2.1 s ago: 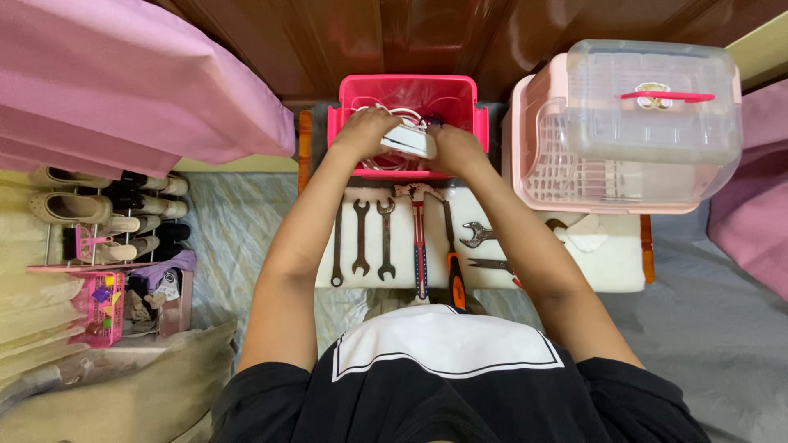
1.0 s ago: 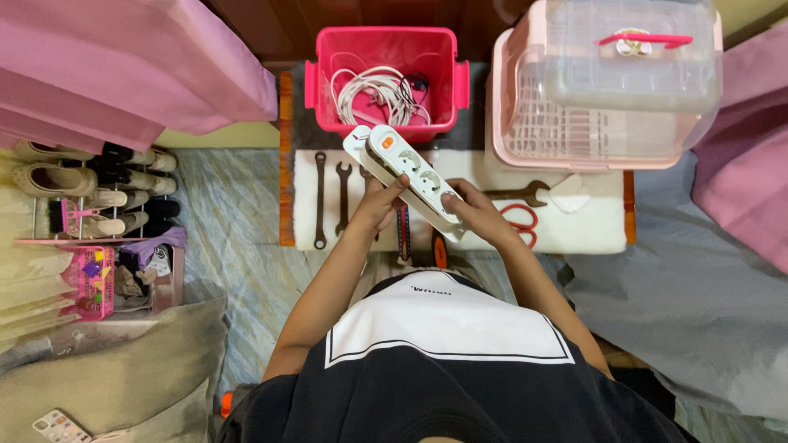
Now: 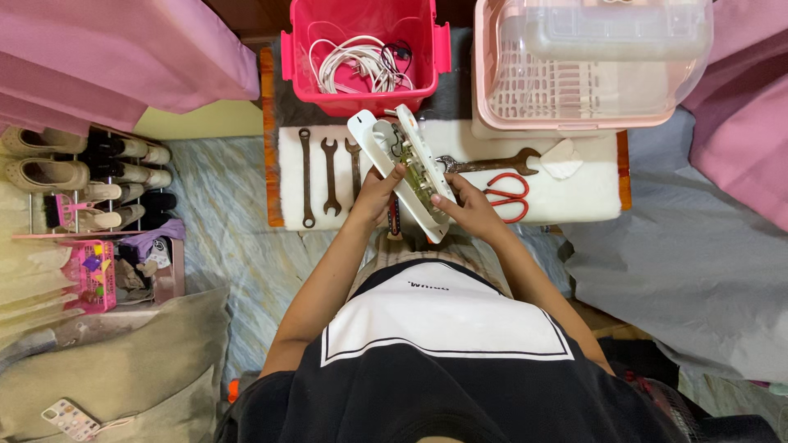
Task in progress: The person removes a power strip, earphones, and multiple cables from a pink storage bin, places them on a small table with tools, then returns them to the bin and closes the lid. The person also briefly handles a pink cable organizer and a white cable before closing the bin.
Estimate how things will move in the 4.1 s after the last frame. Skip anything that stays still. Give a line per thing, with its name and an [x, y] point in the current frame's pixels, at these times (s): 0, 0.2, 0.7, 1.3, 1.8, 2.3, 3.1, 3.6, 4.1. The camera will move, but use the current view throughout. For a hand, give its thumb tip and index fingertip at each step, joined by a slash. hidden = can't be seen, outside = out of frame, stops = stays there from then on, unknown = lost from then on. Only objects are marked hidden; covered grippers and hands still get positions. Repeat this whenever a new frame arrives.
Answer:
white power strip: [408, 170] [407, 169] [410, 168] [415, 184] [422, 176] [428, 172] [549, 200] [611, 207] [613, 194]
small white cloth: [560, 160] [560, 160] [560, 160] [560, 160] [560, 160] [560, 160] [560, 160] [567, 172] [563, 176]
left hand: [399, 166]/[404, 157] [393, 164]/[402, 159] [385, 161]/[399, 156] [375, 172]/[412, 171] [378, 168]/[416, 165] [424, 178]/[422, 166] [525, 231]/[524, 201] [538, 189]/[556, 171] [535, 179]/[544, 175]
right hand: [434, 198]/[433, 180] [438, 197]/[435, 180] [443, 194]/[443, 179] [434, 216]/[443, 188] [439, 211]/[454, 178] [444, 210]/[458, 174] [534, 237]/[562, 216] [579, 238]/[606, 230] [581, 224]/[614, 212]

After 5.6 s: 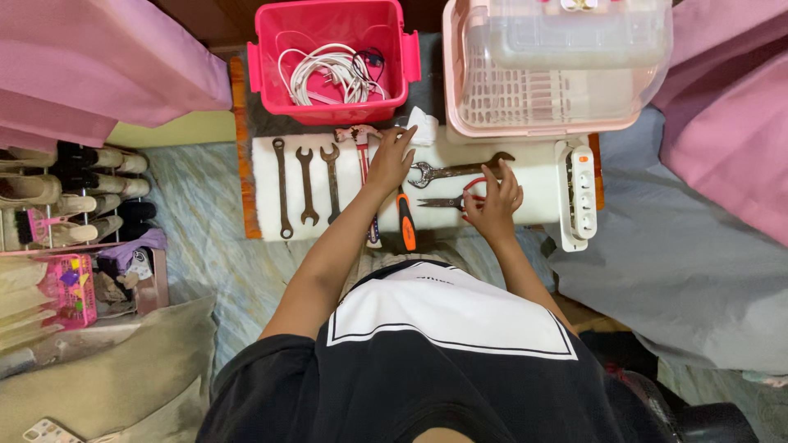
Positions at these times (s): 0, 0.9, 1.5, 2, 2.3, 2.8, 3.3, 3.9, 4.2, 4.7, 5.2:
pink storage bin: [332, 62] [332, 62] [338, 78] [340, 78] [345, 74] [348, 64] [345, 66] [337, 62] stops
thin black cable: [368, 65] [368, 65] [368, 65] [368, 65] [368, 65] [375, 64] [363, 74] [381, 149] [384, 158] [406, 158] [473, 172]
left hand: [413, 152]/[415, 126] [294, 119]/[265, 119] [301, 131]/[291, 124] [303, 129]/[287, 118] [304, 123]/[291, 114] [306, 109]/[295, 105] [301, 107]/[267, 106] [345, 126]/[356, 134] [337, 139]/[343, 154] [350, 162]/[353, 167] [465, 192]/[468, 177]
right hand: [466, 196]/[484, 168] [396, 146]/[398, 112] [391, 159]/[392, 124] [389, 145]/[392, 122] [381, 121]/[388, 119] [368, 93]/[372, 87] [366, 58]/[366, 35] [400, 121]/[399, 113] [420, 157]/[425, 156] [454, 175]/[460, 175] [505, 179]/[497, 169]

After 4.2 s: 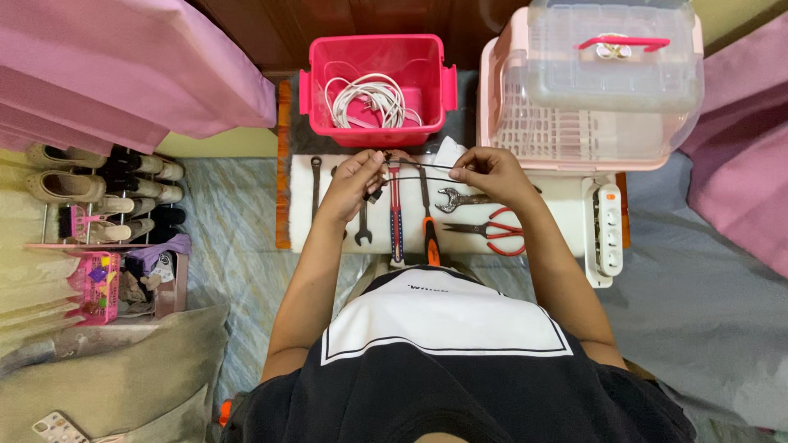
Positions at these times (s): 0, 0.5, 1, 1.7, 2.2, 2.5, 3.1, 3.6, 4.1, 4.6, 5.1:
thin black cable: [419, 174] [438, 175] [499, 192] [573, 212] [554, 215] [551, 208] stops
left hand: [377, 154]/[381, 168] [386, 176]/[388, 181] [490, 210]/[493, 196] [546, 214]/[546, 208] [552, 216]/[544, 209] [545, 216]/[535, 202] [475, 222]/[478, 215] [403, 186]/[402, 179] [341, 160]/[337, 153] [355, 158]/[346, 123] [351, 158]/[346, 138]
right hand: [452, 174]/[457, 174] [481, 193]/[486, 194] [529, 200]/[521, 191] [613, 232]/[603, 222] [588, 233]/[585, 225] [584, 232]/[582, 224] [561, 214]/[568, 202] [499, 197]/[499, 186] [437, 173]/[442, 156] [408, 143]/[407, 117] [409, 147]/[407, 137]

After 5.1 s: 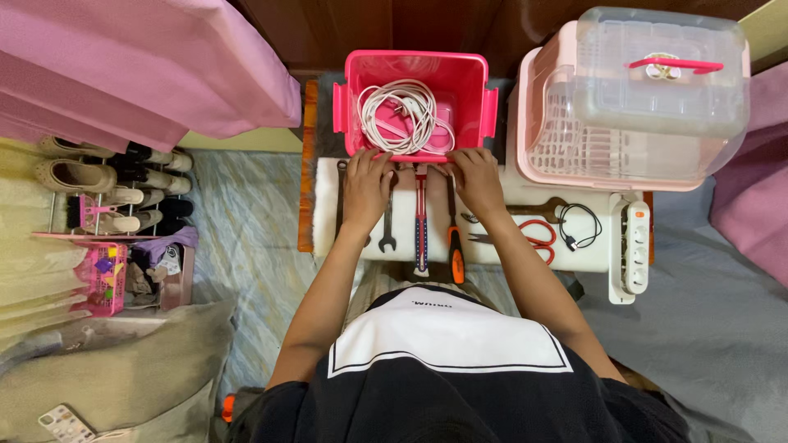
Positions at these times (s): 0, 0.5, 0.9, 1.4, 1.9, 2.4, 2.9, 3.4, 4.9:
thin white USB cable: [441, 135] [441, 135] [441, 135] [426, 132] [427, 127] [448, 159] [445, 189] [444, 200] [446, 196]
left hand: [390, 174]/[386, 153] [402, 172]/[386, 161] [400, 173]/[385, 162] [397, 171]/[381, 159] [398, 163]/[382, 153] [401, 154]/[386, 139] [417, 182]/[396, 166] [421, 203]/[426, 200] [397, 180]/[402, 179]
right hand: [451, 165]/[450, 155] [450, 174]/[447, 164] [448, 174]/[446, 164] [422, 146]/[430, 119] [435, 130]/[435, 125] [466, 174]/[470, 162] [462, 212]/[470, 193] [459, 209]/[451, 201] [449, 208]/[436, 206]

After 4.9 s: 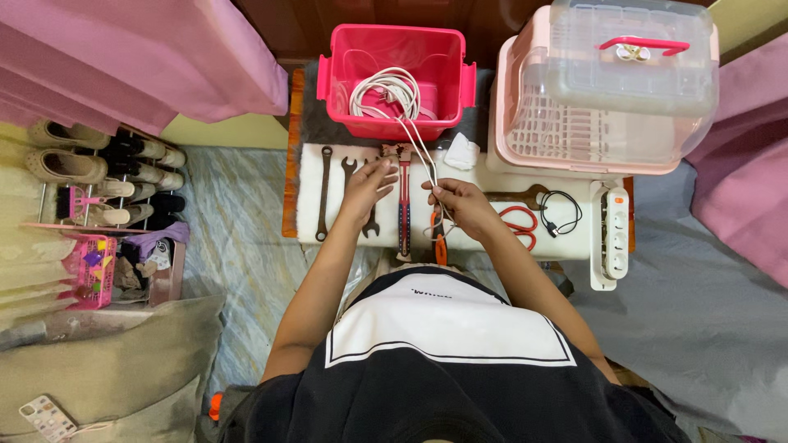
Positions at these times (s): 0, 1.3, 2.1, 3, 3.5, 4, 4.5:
thin white USB cable: [430, 172] [453, 183] [443, 202] [443, 198] [475, 208] [568, 226] [586, 227]
left hand: [385, 164]/[391, 164] [408, 130]/[410, 122] [365, 149]/[369, 148] [357, 161]/[360, 162] [409, 174]/[411, 172] [494, 198]/[494, 197] [517, 202]/[513, 194]
right hand: [437, 190]/[424, 188] [480, 228]/[483, 233] [515, 209]/[504, 203] [547, 178]/[515, 173] [541, 185]/[537, 180] [616, 205]/[626, 204] [626, 203]/[634, 202]

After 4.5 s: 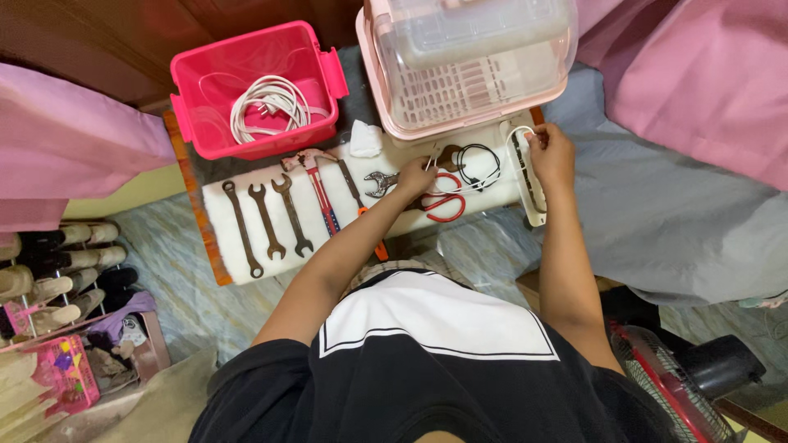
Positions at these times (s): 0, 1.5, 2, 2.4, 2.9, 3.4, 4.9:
pink storage bin: [256, 90] [256, 90] [256, 90] [256, 90] [263, 94] [270, 103] [284, 100]
thin white USB cable: [483, 180] [428, 172] stops
left hand: [437, 167]/[433, 159] [324, 188]/[325, 178] [256, 192]/[258, 187] [235, 151]/[208, 135] [260, 151]/[249, 147] [265, 164]/[251, 157] [267, 123]/[250, 106]
right hand: [528, 135]/[536, 132] [429, 161]/[426, 156] [383, 155]/[380, 149] [330, 136]/[318, 106] [315, 137]/[321, 122] [287, 138]/[271, 103] [300, 117]/[307, 100]

